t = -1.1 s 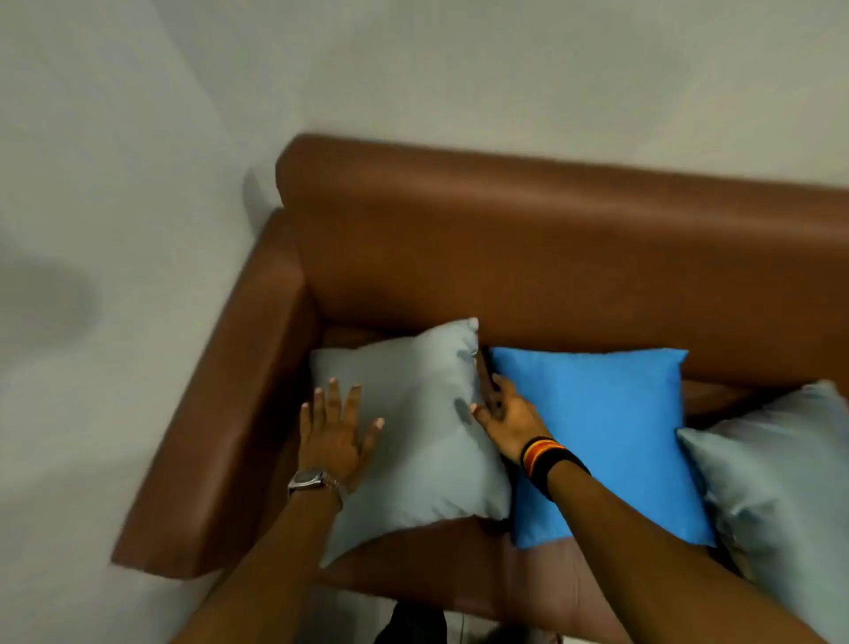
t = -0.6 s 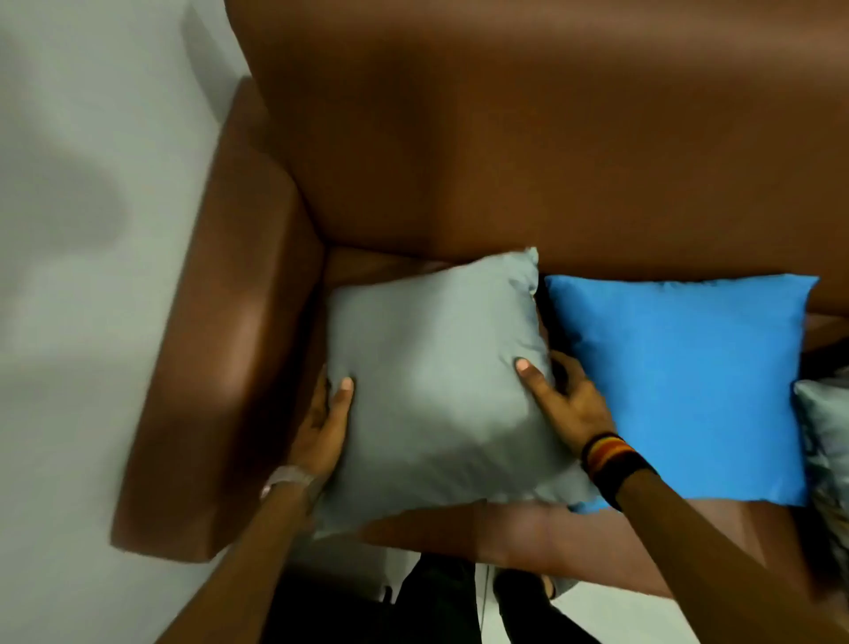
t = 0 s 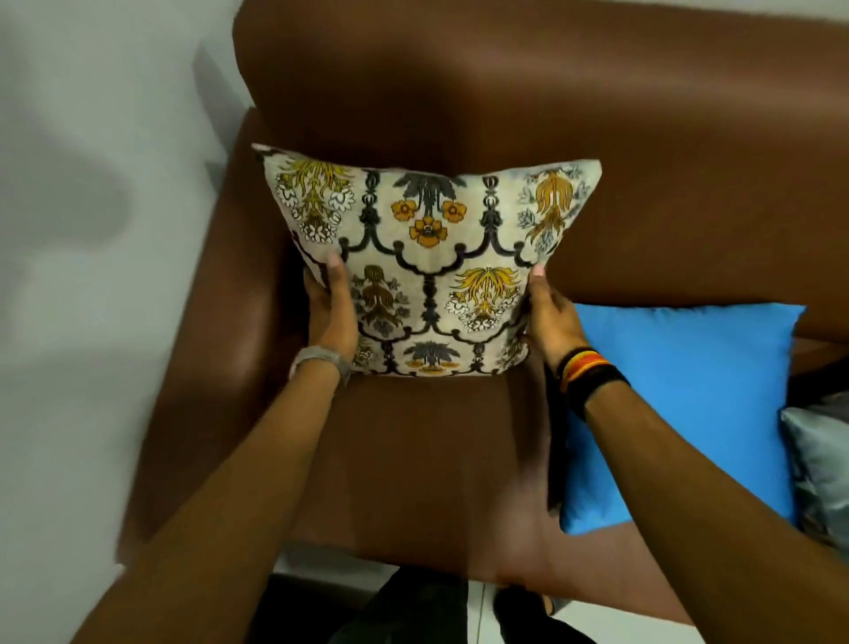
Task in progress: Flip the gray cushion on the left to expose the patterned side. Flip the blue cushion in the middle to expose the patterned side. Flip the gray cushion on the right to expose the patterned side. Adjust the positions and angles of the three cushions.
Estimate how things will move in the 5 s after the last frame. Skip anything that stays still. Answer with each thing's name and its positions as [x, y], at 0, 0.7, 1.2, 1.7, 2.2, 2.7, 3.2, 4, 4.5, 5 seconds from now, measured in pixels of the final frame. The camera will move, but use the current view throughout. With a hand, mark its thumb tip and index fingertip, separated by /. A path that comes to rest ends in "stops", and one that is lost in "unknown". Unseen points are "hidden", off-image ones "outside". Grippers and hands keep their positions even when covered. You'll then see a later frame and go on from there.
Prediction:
gray and cream floral cushion: [427, 272] [387, 274] stops
blue cushion with fan pattern: [683, 405] [664, 405] [718, 371] [719, 315] [695, 315] [695, 315] [695, 315] [695, 315] [695, 315] [724, 299]
gray and cream floral cushion: [823, 465] [823, 465] [823, 465] [823, 465] [806, 478] [828, 522] outside outside outside outside
left hand: [333, 257]/[311, 264] [620, 405]/[575, 385] [591, 354]/[599, 366] [643, 304]/[582, 295] outside/[824, 476] outside outside outside [722, 380]/[609, 378] [643, 345]/[618, 350]
right hand: [529, 269]/[506, 301] [753, 410]/[774, 390] outside outside/[832, 322] outside outside outside outside outside outside

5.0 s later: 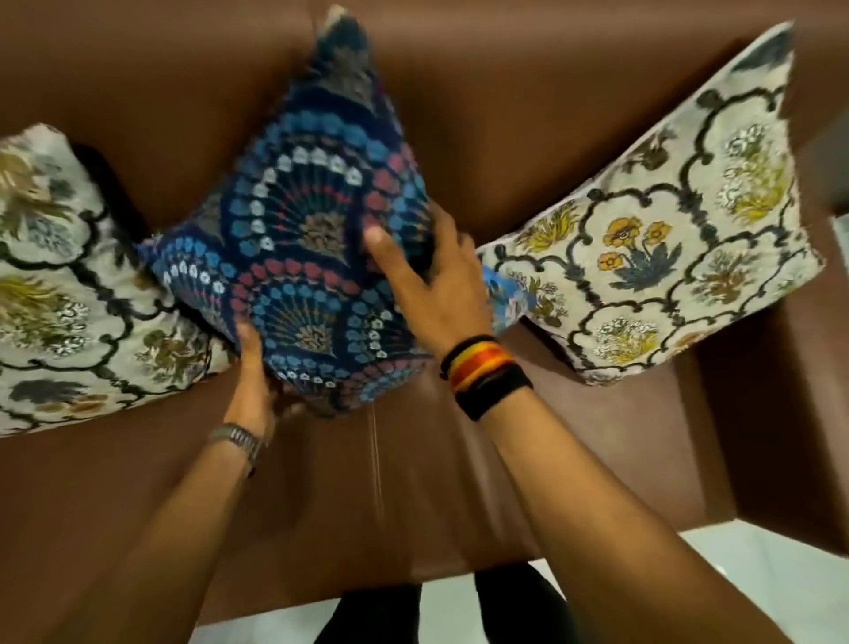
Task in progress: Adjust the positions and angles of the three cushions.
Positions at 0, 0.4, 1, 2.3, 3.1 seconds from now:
gray and cream floral cushion: [73, 305] [73, 305] [73, 305] outside outside
blue cushion with fan pattern: [316, 252] [327, 243] [343, 229] [209, 265] [321, 240]
left hand: [246, 322]/[290, 329] [264, 319]/[324, 322] [180, 372]/[233, 376] outside [300, 313]/[326, 323]
right hand: [369, 231]/[414, 199] [386, 212]/[423, 173] [435, 295]/[494, 266] outside [426, 243]/[487, 204]

